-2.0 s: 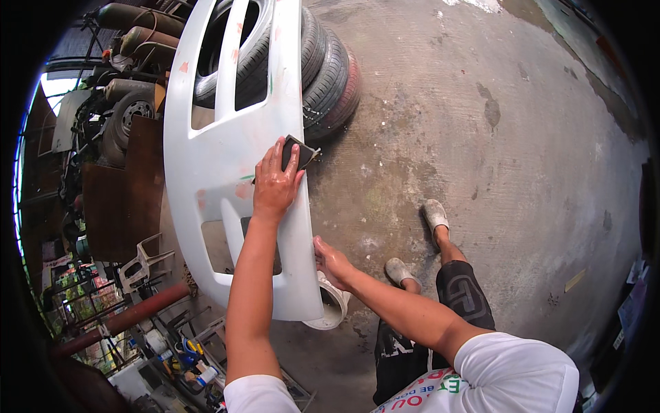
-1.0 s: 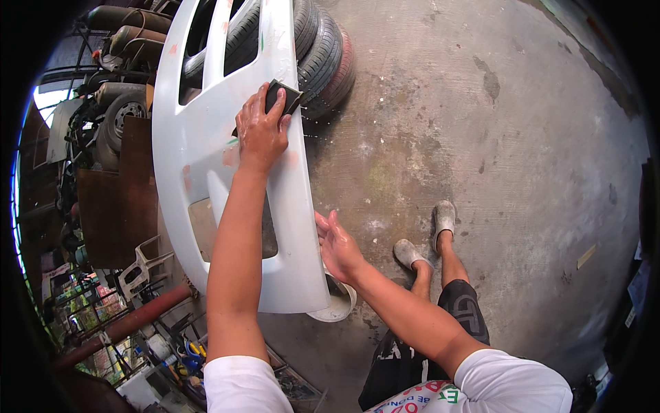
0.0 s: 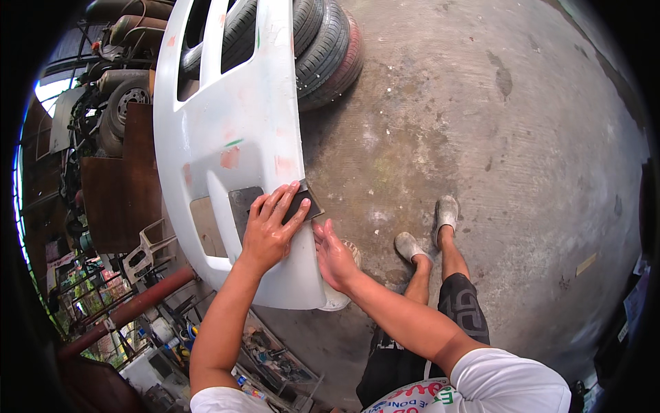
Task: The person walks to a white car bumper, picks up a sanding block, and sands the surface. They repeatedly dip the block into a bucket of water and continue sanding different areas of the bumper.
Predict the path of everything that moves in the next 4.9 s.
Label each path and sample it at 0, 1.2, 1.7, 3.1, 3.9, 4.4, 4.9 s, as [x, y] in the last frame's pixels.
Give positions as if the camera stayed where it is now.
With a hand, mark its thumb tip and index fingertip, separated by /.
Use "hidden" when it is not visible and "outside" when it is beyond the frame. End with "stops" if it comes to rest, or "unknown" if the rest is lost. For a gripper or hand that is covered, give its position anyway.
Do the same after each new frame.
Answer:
black sanding block with sandpaper: [296, 204] [298, 180] [296, 203] [276, 184] [279, 167] [256, 117] [251, 95]
left hand: [292, 220]/[308, 197] [298, 200]/[310, 175] [293, 217]/[304, 193] [280, 205]/[286, 179] [277, 188]/[290, 164] [260, 136]/[268, 110] [259, 123]/[269, 98]
right hand: [329, 218]/[306, 219] [341, 210]/[304, 216] [334, 213]/[303, 220] [327, 221]/[300, 221] stops

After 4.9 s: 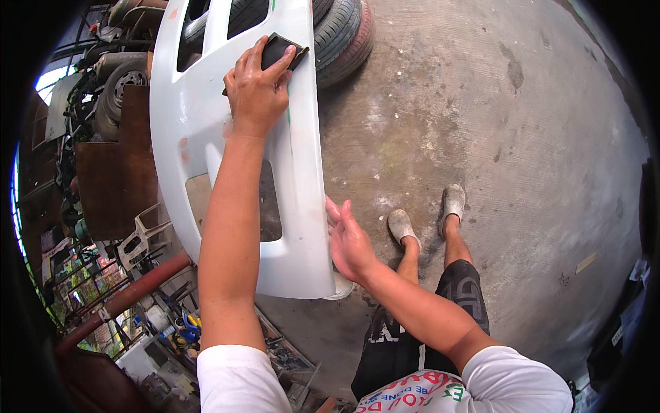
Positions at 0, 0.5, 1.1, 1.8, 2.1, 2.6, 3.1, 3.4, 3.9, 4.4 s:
black sanding block with sandpaper: [276, 56] outside [300, 333] [265, 321] [266, 287] [272, 268] [241, 279] [223, 275] [196, 146] [181, 97]
small ridged off-white block: hidden hidden [236, 278] [236, 278] [244, 260] [255, 268] hidden hidden hidden hidden
left hand: [282, 87]/[296, 60] [276, 7]/outside [304, 337]/[290, 324] [241, 299]/[231, 289] [251, 262]/[238, 256] [265, 269]/[250, 264] [238, 284]/[228, 273] [224, 280]/[215, 268] [186, 156]/[177, 154] [221, 112]/[209, 99]
right hand: [349, 197]/[315, 198] [351, 193]/[314, 201] [338, 298]/[332, 305] [256, 308]/[245, 304] [256, 274]/[249, 265] [259, 259]/[263, 250] [239, 271]/[242, 266] [226, 265]/[227, 269] [187, 151]/[188, 126] [185, 104]/[173, 94]

